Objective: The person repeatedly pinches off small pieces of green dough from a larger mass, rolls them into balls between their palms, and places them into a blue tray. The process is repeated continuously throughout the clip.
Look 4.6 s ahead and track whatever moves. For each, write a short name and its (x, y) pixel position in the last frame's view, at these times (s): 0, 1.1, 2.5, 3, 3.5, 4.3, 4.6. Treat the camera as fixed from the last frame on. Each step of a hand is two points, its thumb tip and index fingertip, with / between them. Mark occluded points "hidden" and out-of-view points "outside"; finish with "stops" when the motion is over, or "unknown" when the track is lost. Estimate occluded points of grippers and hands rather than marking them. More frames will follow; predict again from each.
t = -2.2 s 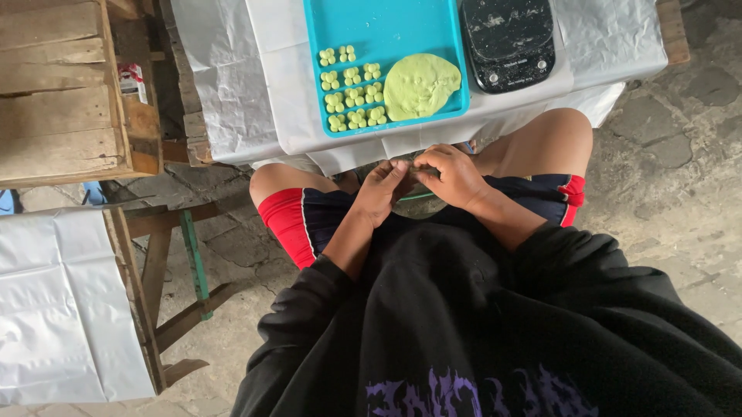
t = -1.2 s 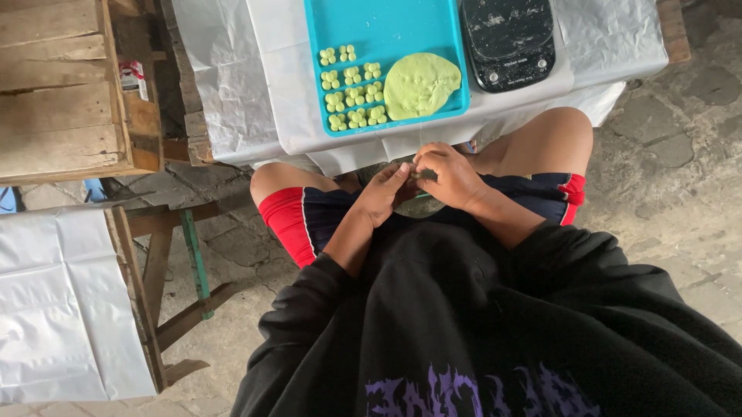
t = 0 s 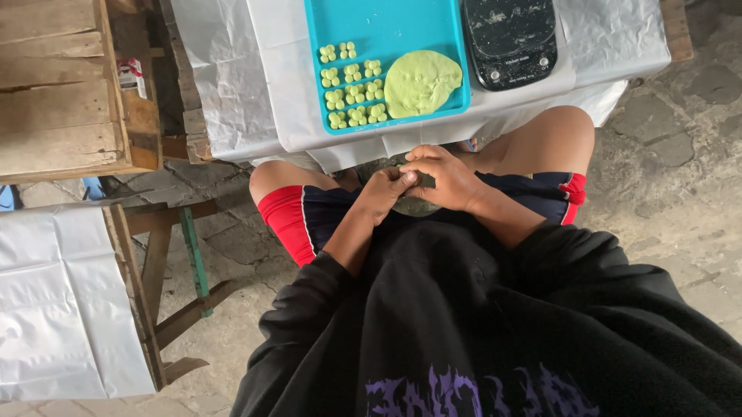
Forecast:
left hand: (419, 169)/(417, 181) (423, 170)/(419, 174) (407, 164)/(408, 160) (420, 163)/(418, 168) (412, 161)/(417, 169) (429, 179)/(424, 179) (415, 163)/(417, 169)
right hand: (406, 193)/(407, 169) (420, 172)/(424, 170) (416, 171)/(426, 164) (414, 171)/(419, 160) (419, 173)/(413, 160) (422, 184)/(414, 130) (416, 174)/(410, 161)

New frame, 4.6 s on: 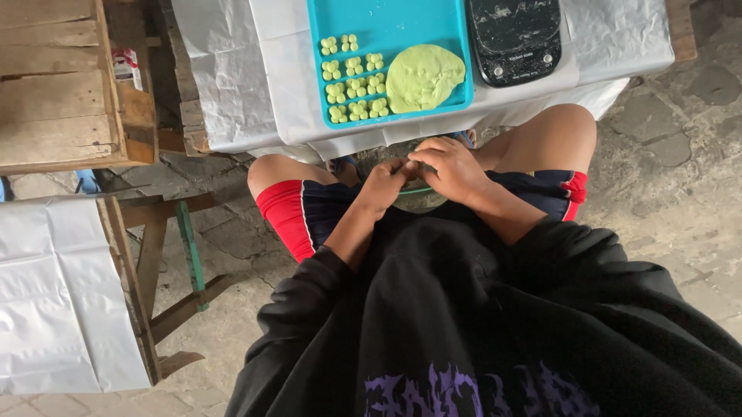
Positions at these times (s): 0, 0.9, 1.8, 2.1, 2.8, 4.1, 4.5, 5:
left hand: (417, 160)/(419, 165) (412, 153)/(419, 162) (412, 159)/(418, 160) (424, 165)/(427, 164) (418, 163)/(415, 153) (430, 170)/(430, 168) (424, 168)/(428, 167) (429, 171)/(432, 176)
right hand: (418, 171)/(413, 157) (416, 164)/(417, 161) (419, 163)/(416, 158) (413, 181)/(411, 157) (417, 172)/(416, 163) (413, 173)/(420, 164) (419, 170)/(424, 167) (422, 188)/(413, 145)

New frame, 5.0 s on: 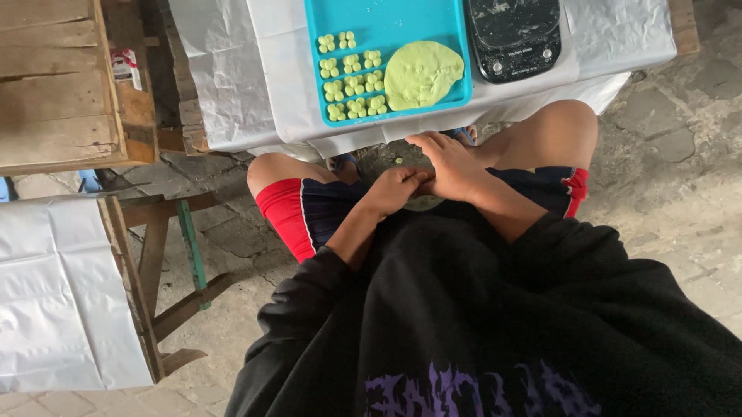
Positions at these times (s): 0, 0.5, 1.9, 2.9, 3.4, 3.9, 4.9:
small green dough ball: hidden hidden (403, 178) (404, 185) (405, 190) (399, 187) (387, 181)
left hand: (426, 167)/(429, 173) (423, 161)/(426, 166) (373, 141)/(423, 152) (363, 166)/(410, 141) (346, 135)/(431, 116) (360, 233)/(362, 163) (329, 137)/(399, 108)
right hand: (420, 185)/(410, 141) (420, 171)/(425, 162) (388, 202)/(400, 163) (362, 268)/(330, 197) (425, 162)/(404, 62) (363, 254)/(336, 173) (363, 189)/(350, 97)

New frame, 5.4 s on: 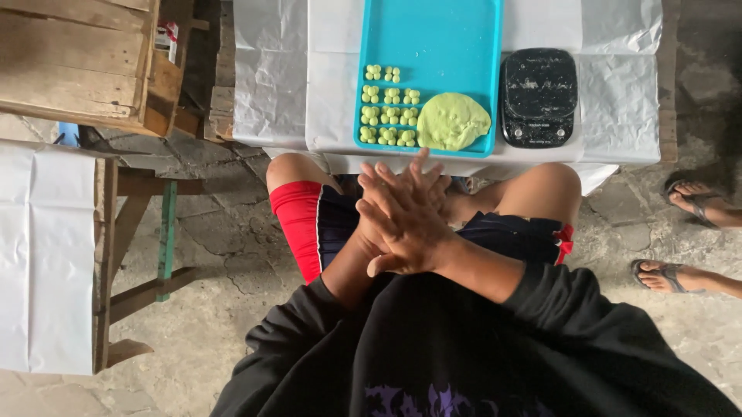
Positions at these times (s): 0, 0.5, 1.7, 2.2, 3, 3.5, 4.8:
small green dough ball: hidden hidden hidden (407, 204) (412, 209) (417, 142) (393, 77)
left hand: (354, 159)/(415, 142) (360, 154)/(436, 145) (432, 152)/(408, 144) (365, 153)/(443, 144) (376, 156)/(446, 156) (408, 159)/(443, 173) (443, 179)/(444, 187)
right hand: (368, 270)/(360, 190) (378, 223)/(390, 143) (380, 228)/(394, 147) (441, 158)/(446, 130) (410, 214)/(413, 202) (418, 149)/(421, 139) (399, 90)/(397, 77)

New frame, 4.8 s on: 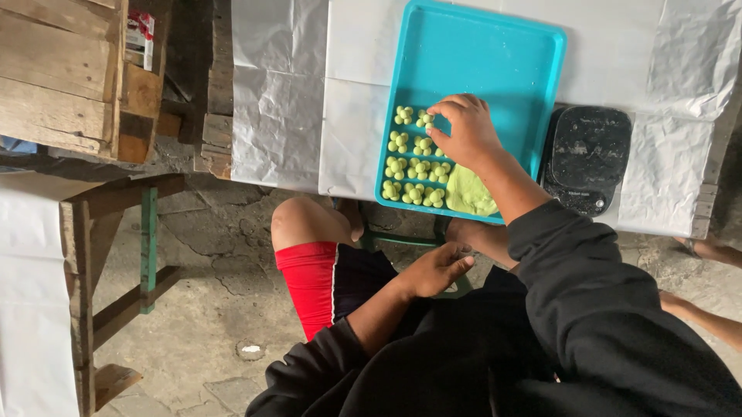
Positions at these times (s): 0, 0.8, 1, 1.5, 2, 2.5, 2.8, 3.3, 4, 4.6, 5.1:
left hand: (477, 257)/(471, 251) (473, 253)/(468, 248) (474, 252)/(469, 248) (478, 252)/(476, 247) (497, 193)/(522, 157) (497, 193)/(514, 166) (494, 194)/(513, 161) (492, 196)/(509, 163) (495, 197)/(509, 163) (509, 192)/(509, 184) (501, 190)/(504, 181)
right hand: (431, 130)/(430, 114) (431, 133)/(422, 111) (432, 132)/(423, 111) (504, 167)/(512, 155) (502, 195)/(510, 185) (508, 199)/(508, 189) (510, 208)/(525, 182) (498, 196)/(500, 188) (524, 195)/(523, 187) (535, 196)/(532, 188) (511, 196)/(516, 186)

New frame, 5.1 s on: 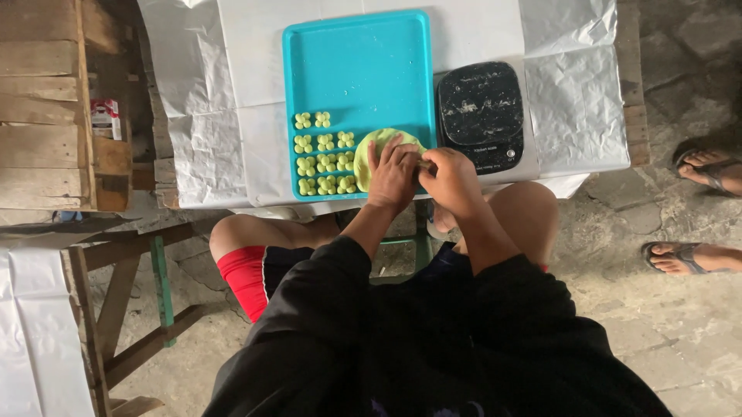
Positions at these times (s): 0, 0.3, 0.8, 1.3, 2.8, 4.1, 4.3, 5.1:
small green dough piece: (427, 159) (427, 162) (428, 166) (425, 159) hidden (465, 137) (441, 163) (449, 159)
left hand: (420, 167)/(417, 158) (420, 170)/(419, 159) (424, 172)/(420, 162) (422, 171)/(419, 162) (424, 168)/(423, 162) (425, 175)/(425, 156) (432, 169)/(435, 166) (414, 164)/(410, 167)
right hand: (423, 169)/(423, 158) (422, 168)/(424, 155) (431, 174)/(428, 153) (433, 167)/(426, 161) (429, 170)/(429, 162) (464, 141)/(472, 128) (440, 166)/(441, 153) (448, 165)/(455, 146)

